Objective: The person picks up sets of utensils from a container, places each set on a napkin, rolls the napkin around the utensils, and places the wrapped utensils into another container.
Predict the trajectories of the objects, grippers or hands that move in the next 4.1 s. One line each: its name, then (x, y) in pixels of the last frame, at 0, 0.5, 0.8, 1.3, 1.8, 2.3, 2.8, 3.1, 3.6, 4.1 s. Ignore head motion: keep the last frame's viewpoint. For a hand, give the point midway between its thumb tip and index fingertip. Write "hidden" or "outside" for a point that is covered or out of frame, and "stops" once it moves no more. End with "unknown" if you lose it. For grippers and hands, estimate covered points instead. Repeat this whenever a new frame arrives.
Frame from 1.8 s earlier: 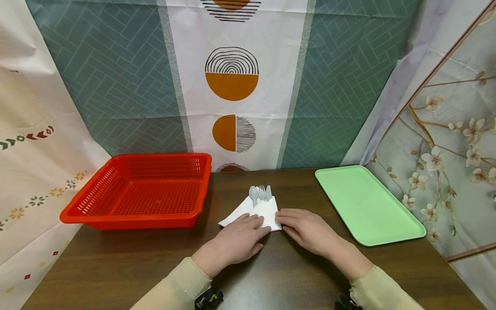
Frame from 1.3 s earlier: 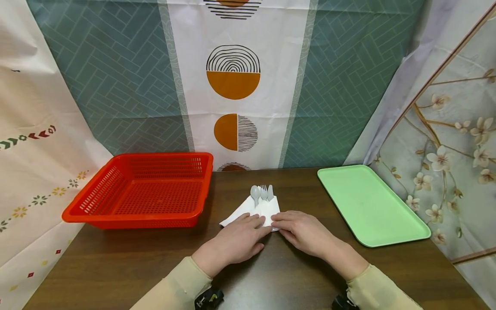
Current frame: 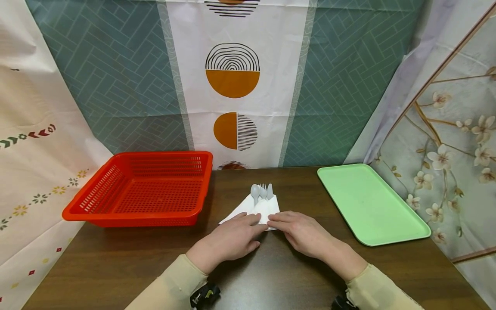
left hand: (261, 236) (261, 236) (260, 235) (247, 228) (234, 221) (233, 222) (233, 221) (234, 222) stops

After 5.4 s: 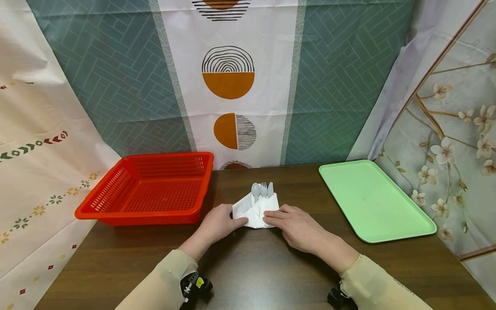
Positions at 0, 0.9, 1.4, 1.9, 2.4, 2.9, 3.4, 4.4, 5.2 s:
left hand: (240, 222) (252, 215) (255, 215) (258, 215) (259, 215) (259, 215) (261, 215) (268, 221) (266, 231)
right hand: (271, 223) (270, 223) (267, 225) (266, 225) (269, 227) (275, 229) (280, 233) (279, 237) (284, 232)

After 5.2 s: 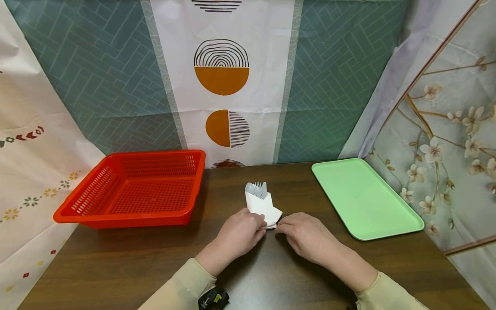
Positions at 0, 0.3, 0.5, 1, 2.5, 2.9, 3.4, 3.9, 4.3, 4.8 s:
left hand: (261, 231) (263, 232) (263, 232) (255, 238) (257, 234) (258, 234) (258, 226) (255, 218) stops

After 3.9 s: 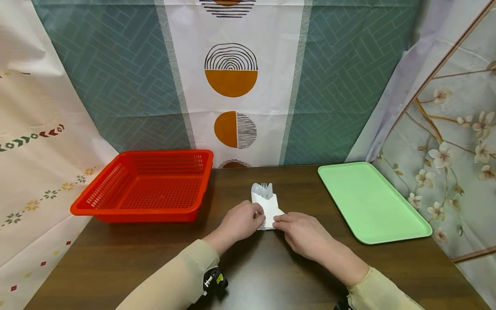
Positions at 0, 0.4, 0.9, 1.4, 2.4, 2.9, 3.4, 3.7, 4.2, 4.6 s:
left hand: (260, 218) (261, 219) (260, 217) (259, 217) (257, 216) (262, 218) (265, 217) (266, 217) (268, 213) (268, 212)

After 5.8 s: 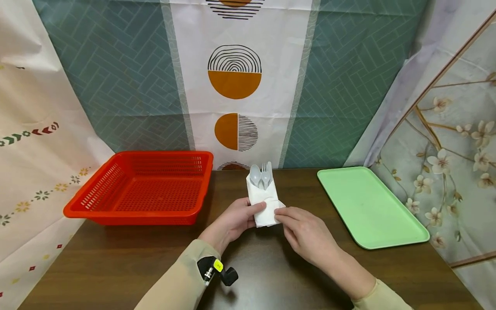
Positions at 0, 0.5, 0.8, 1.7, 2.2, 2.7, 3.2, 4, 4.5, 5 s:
right hand: (277, 222) (270, 211) (272, 208) (273, 206) (275, 204) stops

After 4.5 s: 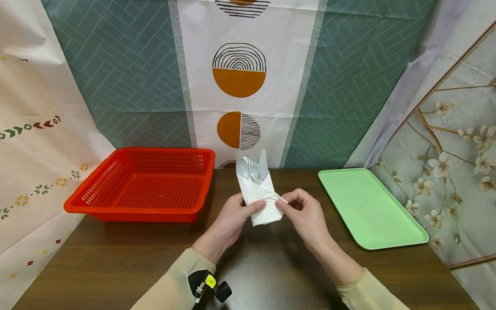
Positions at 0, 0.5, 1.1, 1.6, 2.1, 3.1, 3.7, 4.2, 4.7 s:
white napkin bundle with plastic cutlery: (259, 190) (258, 191) (258, 191) (256, 190) (256, 189) (255, 190) (254, 191) (253, 188) (249, 185)
left hand: (263, 200) (262, 198) (262, 198) (260, 197) (260, 197) (260, 196) (259, 196) (258, 194) (255, 191)
right hand: (277, 203) (277, 201) (279, 202) (272, 203) (267, 206) (266, 203) (266, 203) (266, 206) (268, 210)

